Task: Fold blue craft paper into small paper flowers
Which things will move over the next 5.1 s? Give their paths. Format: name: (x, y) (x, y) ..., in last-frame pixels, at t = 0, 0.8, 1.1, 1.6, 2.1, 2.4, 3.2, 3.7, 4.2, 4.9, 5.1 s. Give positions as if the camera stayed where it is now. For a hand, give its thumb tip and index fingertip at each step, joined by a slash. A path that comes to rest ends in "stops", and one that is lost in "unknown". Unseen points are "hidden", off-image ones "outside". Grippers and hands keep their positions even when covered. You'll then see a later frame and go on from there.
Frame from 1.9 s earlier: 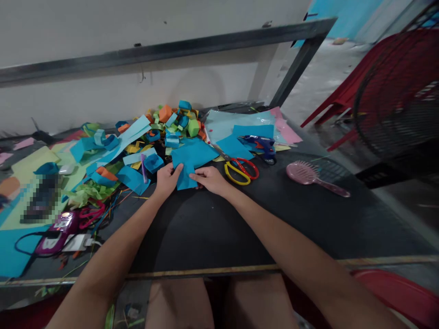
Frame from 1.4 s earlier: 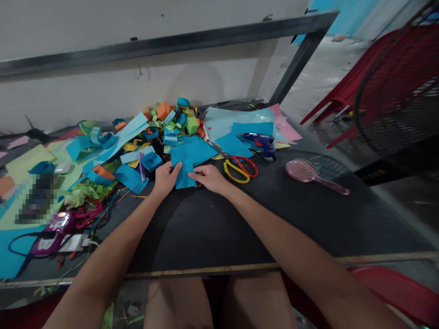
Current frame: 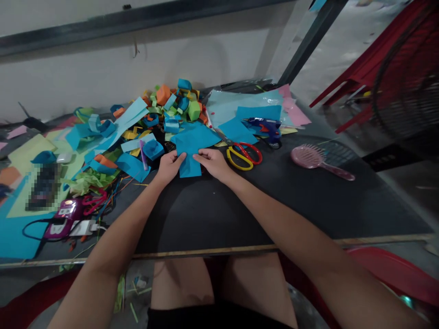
small folded blue paper: (190, 165) (191, 165) (192, 165) (190, 162) (188, 158) (191, 154) (193, 158) (194, 159) (193, 165) (191, 170) (191, 170)
left hand: (187, 153)/(186, 157) (185, 158)/(191, 156) (182, 159)/(190, 159) (191, 158)/(188, 146) (186, 150)/(185, 152) (189, 153)/(185, 149) (193, 161)/(188, 155) (193, 162)/(189, 157) (190, 154)/(189, 157) stops
right hand: (192, 155)/(202, 161) (196, 152)/(192, 155) (198, 153)/(194, 157) (193, 154)/(192, 147) (189, 155)/(194, 151) (191, 151)/(196, 143) (194, 149)/(193, 153) (197, 147)/(204, 161) (195, 150)/(208, 163) (191, 156)/(205, 168) (190, 155)/(202, 167)

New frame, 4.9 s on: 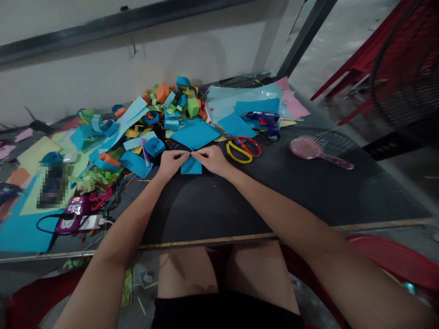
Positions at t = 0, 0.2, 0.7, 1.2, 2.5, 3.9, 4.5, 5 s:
small folded blue paper: (191, 165) (191, 165) (191, 164) (192, 159) (188, 153) stops
right hand: (191, 151)/(205, 163) (190, 151)/(202, 162) (191, 150)/(200, 162) (194, 146)/(196, 157) (189, 155)/(194, 160) stops

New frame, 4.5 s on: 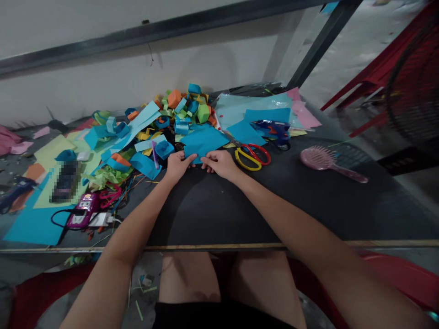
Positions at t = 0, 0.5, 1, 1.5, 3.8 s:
small folded blue paper: (195, 157) (196, 156) (198, 161) (199, 165) (200, 170)
left hand: (199, 155)/(192, 161) (198, 154)/(189, 161) (199, 155)/(191, 164) (197, 153)/(194, 160) (211, 171)/(215, 158)

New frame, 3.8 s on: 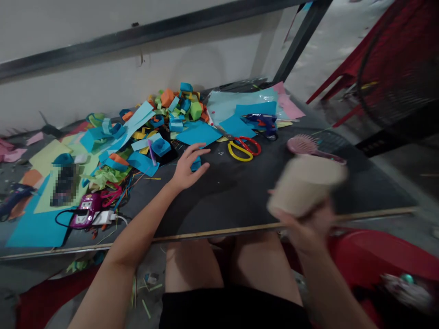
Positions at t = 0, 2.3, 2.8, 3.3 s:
left hand: (207, 163)/(210, 152) (208, 162)/(206, 161) (207, 159)/(203, 159) (204, 157)/(199, 161)

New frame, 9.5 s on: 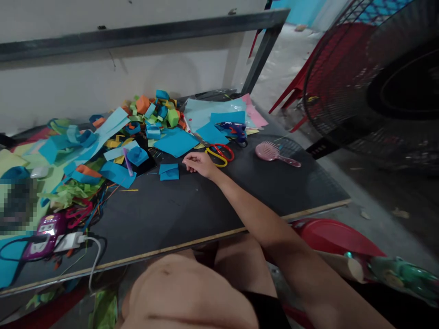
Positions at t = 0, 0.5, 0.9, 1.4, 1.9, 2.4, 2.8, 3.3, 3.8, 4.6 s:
single beige tissue sheet: hidden hidden hidden (178, 166) (190, 170) (189, 161) (205, 158) (202, 149) (197, 100) (195, 101)
right hand: (183, 162)/(186, 164) (184, 162)/(186, 164) (184, 163)/(185, 165) (195, 161)/(186, 152) (188, 172)/(189, 143) (191, 150)/(187, 141) (210, 134)/(206, 157) (202, 140)/(203, 149) (207, 103)/(201, 104) (181, 166)/(180, 166)

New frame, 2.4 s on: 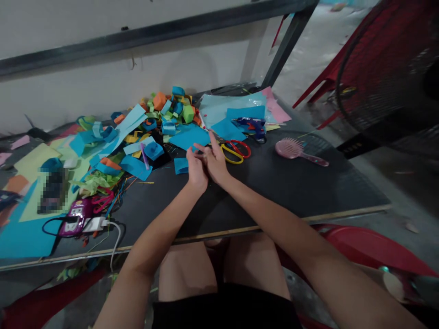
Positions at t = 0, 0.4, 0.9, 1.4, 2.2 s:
single beige tissue sheet: (203, 155) (220, 152) (216, 143) (213, 93) (210, 95)
left hand: (196, 150)/(199, 142) (214, 169)/(222, 162) (182, 155)/(185, 150) (185, 156)/(187, 150) (188, 170)/(188, 160)
right hand: (205, 145)/(201, 135) (225, 128)/(219, 152) (217, 135)/(217, 144) (223, 97)/(216, 99) (194, 160)/(193, 161)

